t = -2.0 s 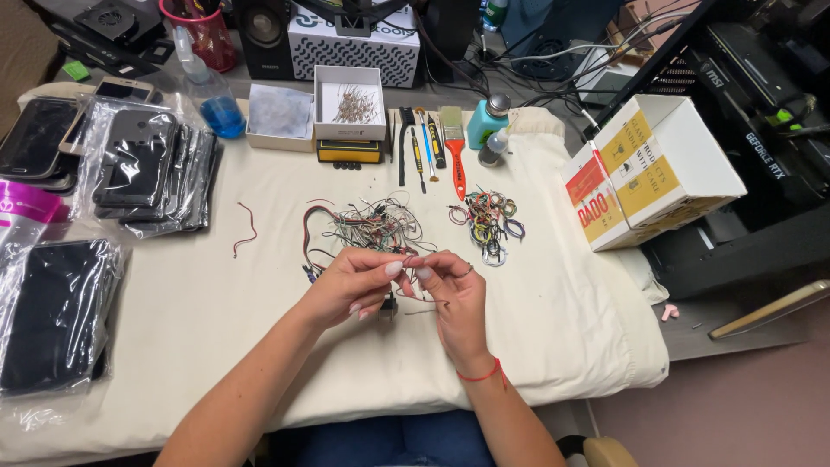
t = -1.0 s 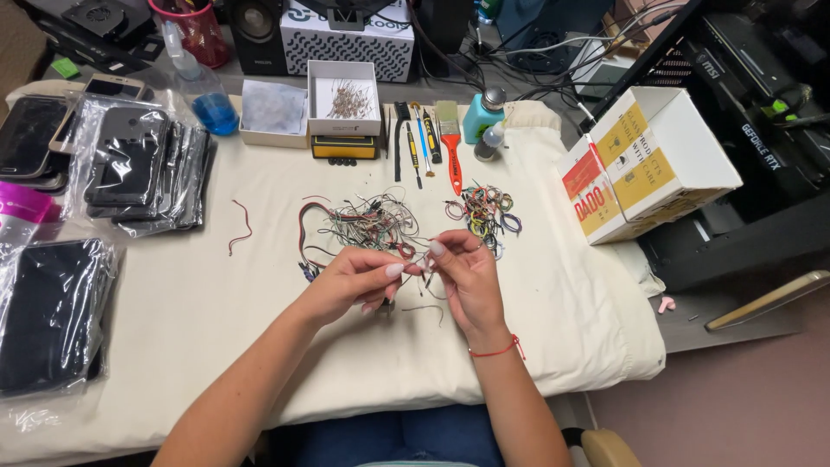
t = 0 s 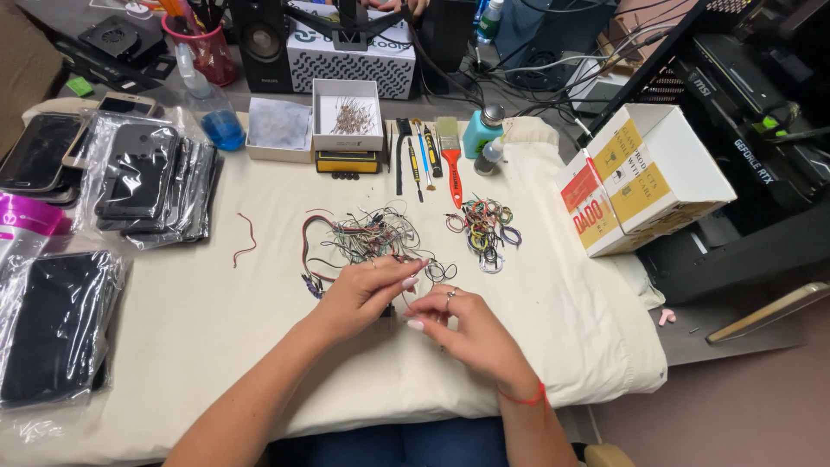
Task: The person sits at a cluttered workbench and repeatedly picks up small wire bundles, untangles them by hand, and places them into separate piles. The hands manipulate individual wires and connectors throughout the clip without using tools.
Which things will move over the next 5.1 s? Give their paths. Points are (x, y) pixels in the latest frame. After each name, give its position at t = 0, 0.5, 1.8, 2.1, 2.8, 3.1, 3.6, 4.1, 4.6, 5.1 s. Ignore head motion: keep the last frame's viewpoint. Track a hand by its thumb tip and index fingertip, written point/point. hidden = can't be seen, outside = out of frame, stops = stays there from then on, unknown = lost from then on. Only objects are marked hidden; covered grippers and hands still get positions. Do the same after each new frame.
thin red and black wire: (409, 288) (434, 299) (410, 266) (411, 270) (412, 263) (412, 265) (415, 273) (415, 275) (417, 280) (414, 266)
left hand: (407, 283)/(425, 263) (414, 303)/(438, 288) (397, 277)/(418, 261) (401, 279)/(419, 266) (403, 264)/(412, 255) (403, 266)/(411, 256) (408, 277)/(420, 270) (405, 266)/(415, 271) (410, 285)/(410, 273) (401, 269)/(408, 262)
right hand: (418, 324)/(408, 314) (462, 290)/(457, 294) (422, 277)/(411, 265) (422, 276)/(415, 270) (430, 265)/(418, 259) (426, 268)/(420, 252) (425, 265)/(420, 263) (423, 265)/(421, 268) (420, 270)/(421, 272) (431, 268)/(425, 261)

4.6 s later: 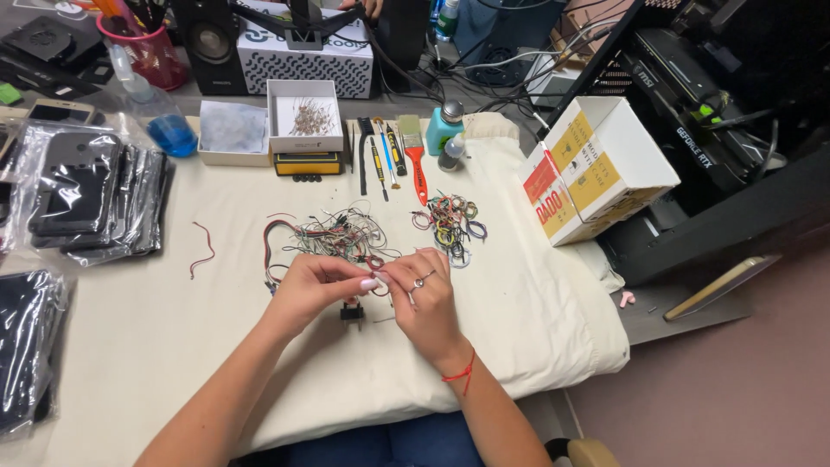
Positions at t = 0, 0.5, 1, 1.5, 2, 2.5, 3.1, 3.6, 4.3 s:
thin red and black wire: (379, 282) (375, 267) (378, 272) (368, 273) (364, 271) (365, 273) (363, 275) (373, 264) (372, 256)
left hand: (373, 287)/(372, 275) (363, 271)/(369, 264) (365, 274)/(367, 262) (362, 272)/(362, 262) (355, 266)/(355, 262) (358, 269)/(359, 259) (354, 266)/(357, 259) (358, 264)/(360, 256) (366, 260)/(366, 254)
right hand: (380, 271)/(381, 274) (392, 269)/(386, 262) (392, 266)/(384, 260) (377, 275)/(370, 265) (363, 285)/(374, 263) (365, 290)/(380, 266) (382, 307)/(382, 269) (391, 276)/(389, 270) (380, 256)/(390, 249)

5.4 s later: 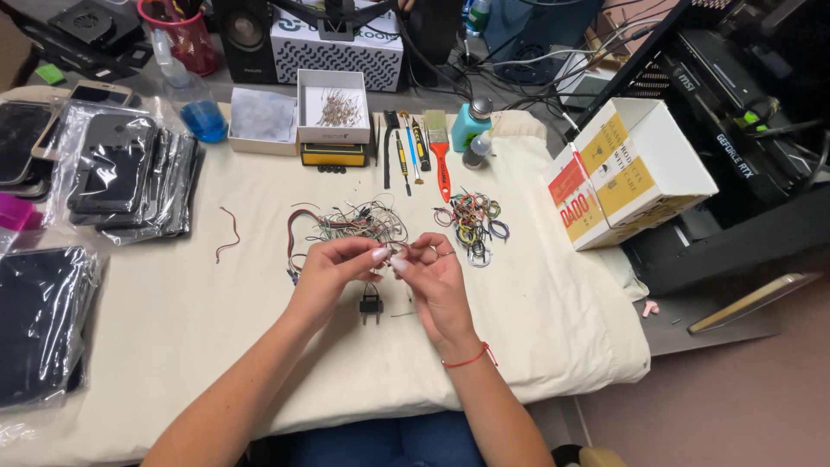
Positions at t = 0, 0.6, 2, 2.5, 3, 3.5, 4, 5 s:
thin red and black wire: (396, 253) (402, 253) (505, 204) (506, 221) stops
thin grey wire: hidden hidden hidden hidden (403, 251) (397, 263) (425, 229) (439, 233)
left hand: (384, 255)/(385, 249) (392, 259)/(388, 240) (251, 183)/(264, 184) (283, 190)/(292, 193) (355, 242)/(342, 218) (387, 256)/(386, 254) (362, 242)/(359, 238) (312, 220)/(312, 222)
right hand: (393, 261)/(418, 243) (404, 269)/(420, 244) (502, 210)/(523, 203) (509, 209)/(524, 204) (413, 252)/(414, 247) (401, 269)/(402, 267) (471, 217)/(469, 213) (562, 246)/(568, 255)

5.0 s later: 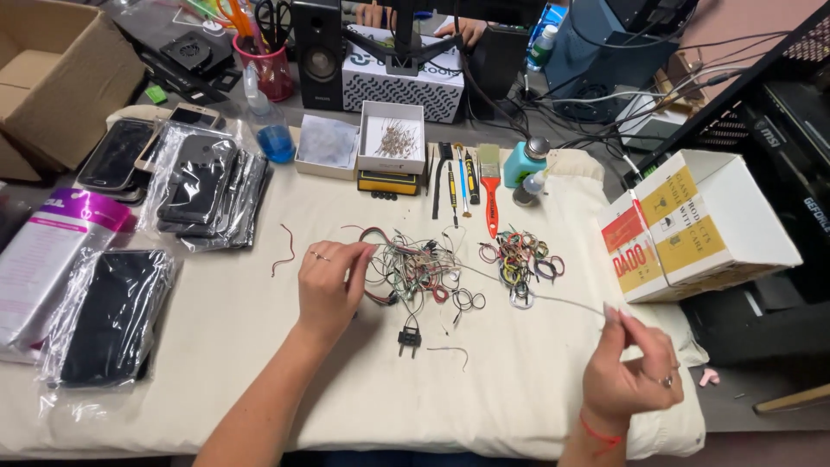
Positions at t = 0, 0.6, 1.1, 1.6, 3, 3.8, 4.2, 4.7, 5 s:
thin grey wire: (490, 276) (449, 338) (474, 348) (438, 325) (451, 316) (414, 286) (416, 288) (432, 296) (430, 291)
left hand: (368, 250)/(368, 251) (428, 301)/(432, 305) (438, 326)/(444, 331) (433, 300)/(434, 304) (439, 322)/(443, 321) (412, 276)/(423, 270) (415, 282)/(422, 268) (424, 304)/(434, 302) (423, 296)/(431, 302)
right hand: (618, 305)/(625, 316) (524, 342)/(523, 333) (478, 318)/(477, 315) (435, 345)/(431, 346) (458, 304)/(456, 307) (427, 287)/(420, 282) (418, 304)/(418, 305) (441, 285)/(441, 287) (438, 286)/(435, 282)

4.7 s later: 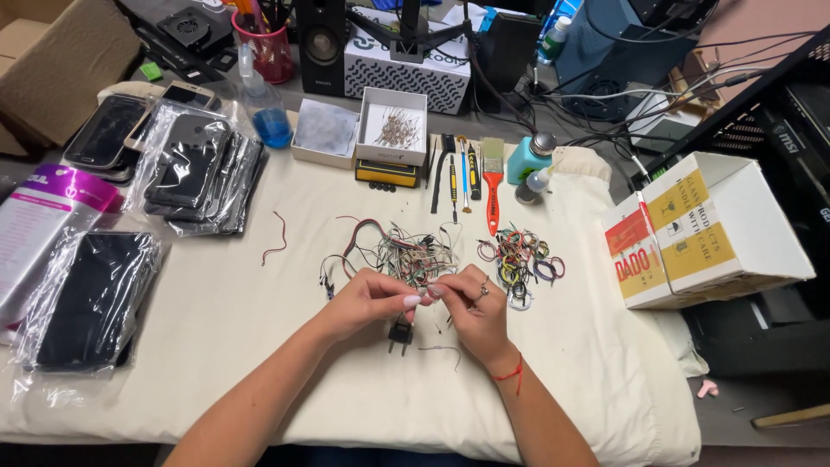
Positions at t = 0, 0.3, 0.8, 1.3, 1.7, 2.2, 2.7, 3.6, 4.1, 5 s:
thin grey wire: (425, 294) (424, 290) (422, 294) (422, 287) (419, 283) (421, 281) (422, 279) (423, 277) (421, 279) (425, 290)
left hand: (418, 303)/(428, 301) (416, 294)/(425, 301) (418, 299)/(424, 306) (413, 292)/(426, 293) (411, 287)/(421, 286) (412, 286)/(420, 286) (410, 281)/(417, 274) (404, 277)/(409, 270) (408, 283)/(414, 273) (411, 292)/(419, 284)
right hand: (435, 284)/(435, 286) (432, 285)/(430, 280) (426, 287)/(423, 285) (432, 282)/(428, 279) (427, 281)/(423, 278) (433, 282)/(423, 264) (434, 279)/(424, 272) (440, 275)/(433, 269) (435, 276)/(428, 272) (436, 281)/(429, 284)

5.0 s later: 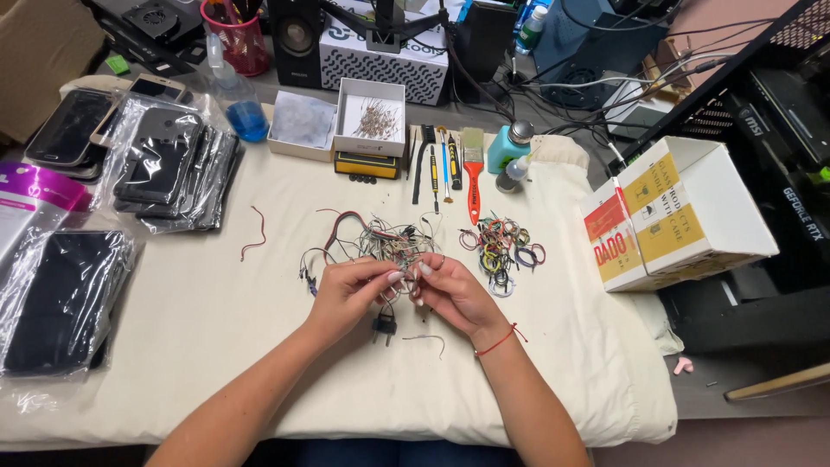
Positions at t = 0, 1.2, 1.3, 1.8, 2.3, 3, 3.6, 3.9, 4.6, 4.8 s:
left hand: (394, 276)/(403, 268) (383, 266)/(389, 261) (380, 262)/(386, 258) (382, 259)/(387, 253) (397, 267)/(400, 259) (392, 261)/(397, 256) (395, 263)/(395, 257) (399, 270)/(400, 259) stops
right hand: (419, 265)/(412, 269) (405, 285)/(400, 263) (413, 285)/(410, 256) (428, 272)/(434, 251) (419, 261)/(419, 253) (415, 266)/(410, 264) (407, 275)/(391, 283) (418, 264)/(413, 282) (425, 272)/(419, 252) (434, 268)/(430, 247)

